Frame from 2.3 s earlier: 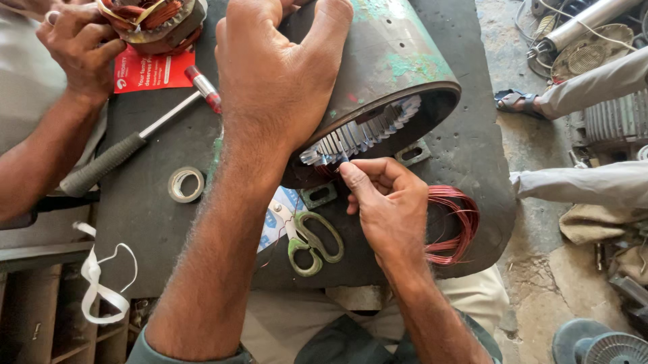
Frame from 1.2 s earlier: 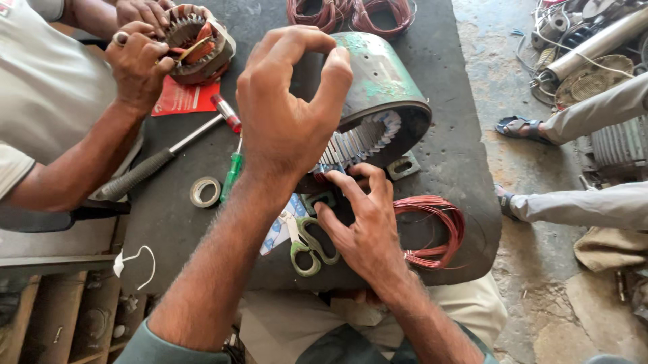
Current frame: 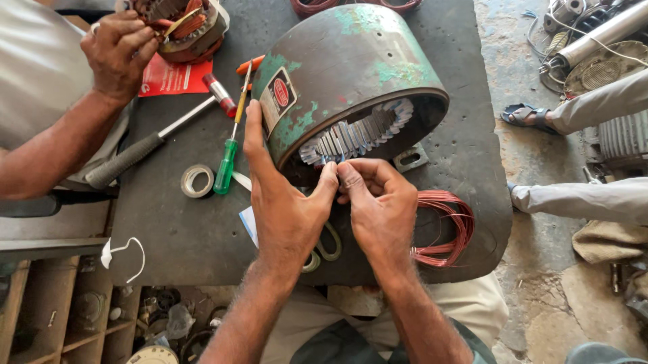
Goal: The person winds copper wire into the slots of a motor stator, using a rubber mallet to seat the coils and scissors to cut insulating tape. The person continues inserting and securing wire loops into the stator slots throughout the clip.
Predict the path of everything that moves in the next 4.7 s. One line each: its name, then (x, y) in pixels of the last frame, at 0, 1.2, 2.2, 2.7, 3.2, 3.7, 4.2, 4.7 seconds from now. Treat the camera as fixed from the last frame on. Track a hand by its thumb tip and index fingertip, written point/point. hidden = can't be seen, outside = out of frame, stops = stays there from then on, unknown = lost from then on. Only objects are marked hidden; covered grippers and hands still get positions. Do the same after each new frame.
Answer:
thin blue insulation strip: (339, 161) (339, 159) (340, 174) (340, 175) (338, 172) (347, 153) (342, 152) (345, 158)
left hand: (332, 166)/(249, 103) (329, 183)/(327, 165) (328, 189)/(328, 171) (326, 190)/(327, 172) (328, 185)/(329, 165) (287, 65)/(296, 62) (301, 98)/(307, 97) (299, 107)/(305, 105)
right hand: (343, 165)/(342, 164) (341, 168)/(346, 163) (360, 185)/(336, 151) (360, 183)/(335, 154) (357, 183)/(336, 153) (340, 158)/(349, 151) (341, 159)/(343, 160) (343, 153)/(342, 158)

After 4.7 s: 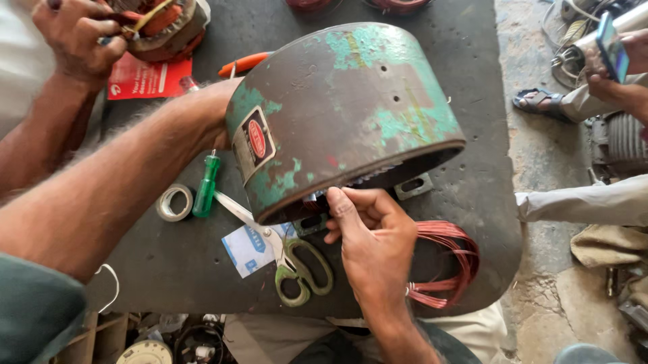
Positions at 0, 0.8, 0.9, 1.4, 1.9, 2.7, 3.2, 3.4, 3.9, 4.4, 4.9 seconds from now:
left hand: (288, 125)/(295, 121) (276, 109)/(279, 104) (272, 110)/(274, 105) (269, 113)/(271, 108) (288, 124)/(301, 106) (272, 114)/(277, 104) (276, 109)/(281, 102) (277, 108)/(281, 102) (277, 108)/(280, 105) (280, 110)/(282, 110) (274, 114)/(275, 117)
right hand: (337, 195)/(336, 197) (332, 211)/(348, 200) (334, 217)/(349, 207) (350, 220)/(356, 209) (344, 207)/(342, 203) (344, 220)/(344, 214) (344, 214)/(339, 213) (344, 216)/(350, 211) (347, 207)/(343, 204) (337, 216)/(362, 204) (345, 217)/(341, 215)

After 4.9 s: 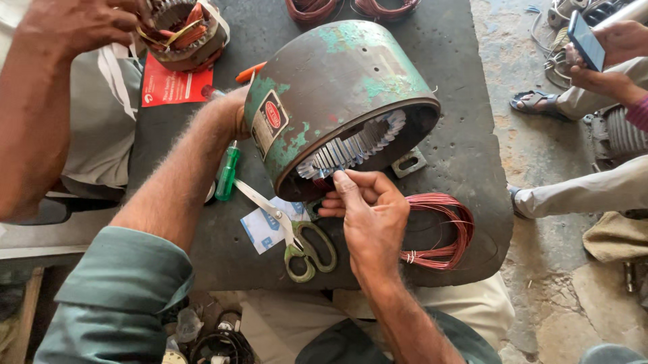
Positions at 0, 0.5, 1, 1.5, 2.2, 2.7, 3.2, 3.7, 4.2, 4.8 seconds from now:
left hand: (283, 110)/(284, 113) (284, 105)/(284, 111) (280, 116)/(280, 117) (280, 119)/(279, 121) (285, 114)/(286, 116) (285, 118)/(285, 119) (276, 122)/(276, 123) (211, 49)/(223, 44) (312, 246)/(307, 230) (332, 244)/(332, 224)
right hand: (340, 174)/(338, 174) (343, 174)/(361, 165) (338, 174)/(343, 160) (347, 168)/(344, 169) (338, 167)/(334, 175) (344, 168)/(343, 177) (347, 177)/(348, 167) (330, 200)/(337, 179) (328, 195)/(333, 172) (356, 216)/(356, 206)

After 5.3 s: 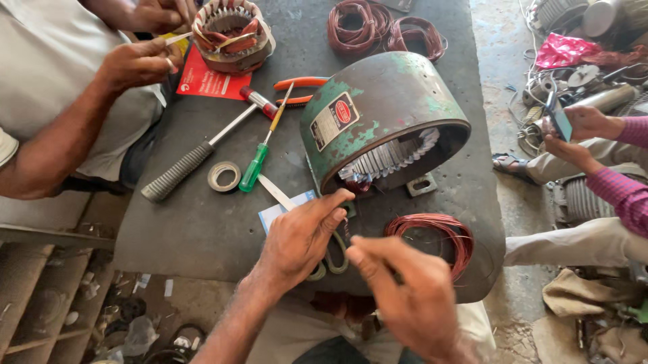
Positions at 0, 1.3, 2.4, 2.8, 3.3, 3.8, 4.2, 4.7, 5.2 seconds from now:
left hand: (341, 211)/(347, 191) (340, 211)/(349, 212) (337, 209)/(345, 199) (335, 206)/(333, 193) (331, 219)/(340, 182) (341, 225)/(340, 185) (332, 212)/(338, 180) (331, 234)/(336, 191) (350, 187)/(288, 147)
right hand: (356, 253)/(361, 240) (352, 191)/(360, 181) (345, 198)/(344, 194) (372, 199)/(377, 181) (345, 198)/(354, 185) (353, 200)/(357, 182) (347, 190)/(351, 182) (347, 204)/(361, 192) (353, 179)/(354, 200)

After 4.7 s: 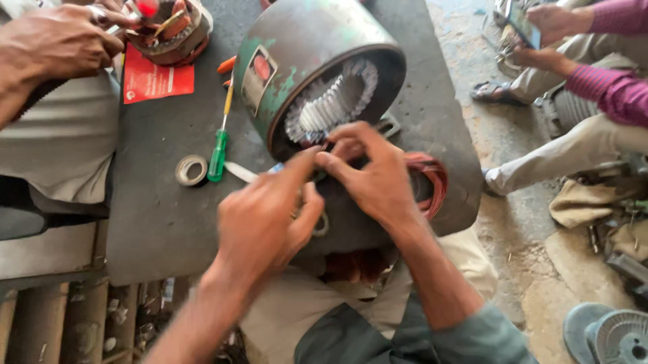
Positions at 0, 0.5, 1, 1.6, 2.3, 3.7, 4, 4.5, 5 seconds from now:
green motor stator housing: (320, 79) (320, 79) (320, 79) (319, 82) (324, 73) (309, 107) (314, 99) (315, 60) (305, 85)
coil of copper wire: (420, 186) (420, 186) (420, 186) (420, 186) (420, 186) (417, 138) (423, 136) stops
left hand: (312, 188)/(304, 140) (323, 139)/(252, 112) (321, 143)/(251, 114) (218, 75)/(253, 60) (215, 96)/(244, 77) (222, 143)/(261, 143) (237, 134)/(256, 125) (357, 145)/(335, 125) (179, 17)/(211, 6)
right hand: (322, 155)/(334, 141) (328, 134)/(335, 157) (324, 131)/(330, 150) (310, 160)/(319, 141) (414, 73)/(425, 48) (432, 173)/(413, 144) (398, 35)/(398, 16) outside outside

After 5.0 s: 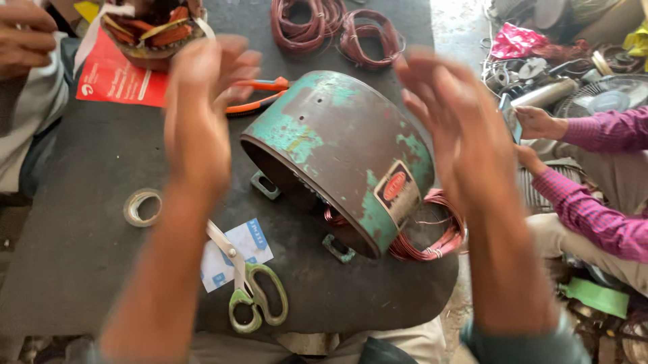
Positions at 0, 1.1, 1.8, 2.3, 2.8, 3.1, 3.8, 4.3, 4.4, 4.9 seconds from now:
red-tipped mallet with grey grip: (97, 173) (97, 173) (97, 173) (97, 173) (97, 173) (97, 173) (97, 173) (137, 176) (135, 213) (446, 339)
left hand: (201, 43)/(241, 34) (349, 233)/(350, 204) (342, 232)/(359, 205) (364, 233)/(365, 211) (366, 219)/(365, 214) (360, 228)/(360, 218) (398, 237)/(391, 209) (385, 252)/(389, 221) (383, 248)/(388, 219) (353, 220)/(382, 215)
right hand: (442, 75)/(407, 49) (371, 225)/(359, 220) (360, 224)/(367, 213) (381, 236)/(422, 226) (391, 235)/(443, 216) (410, 241)/(437, 242) (123, 130)/(164, 124) (101, 165)/(161, 132) (89, 232)/(105, 193) (432, 343)/(425, 307)

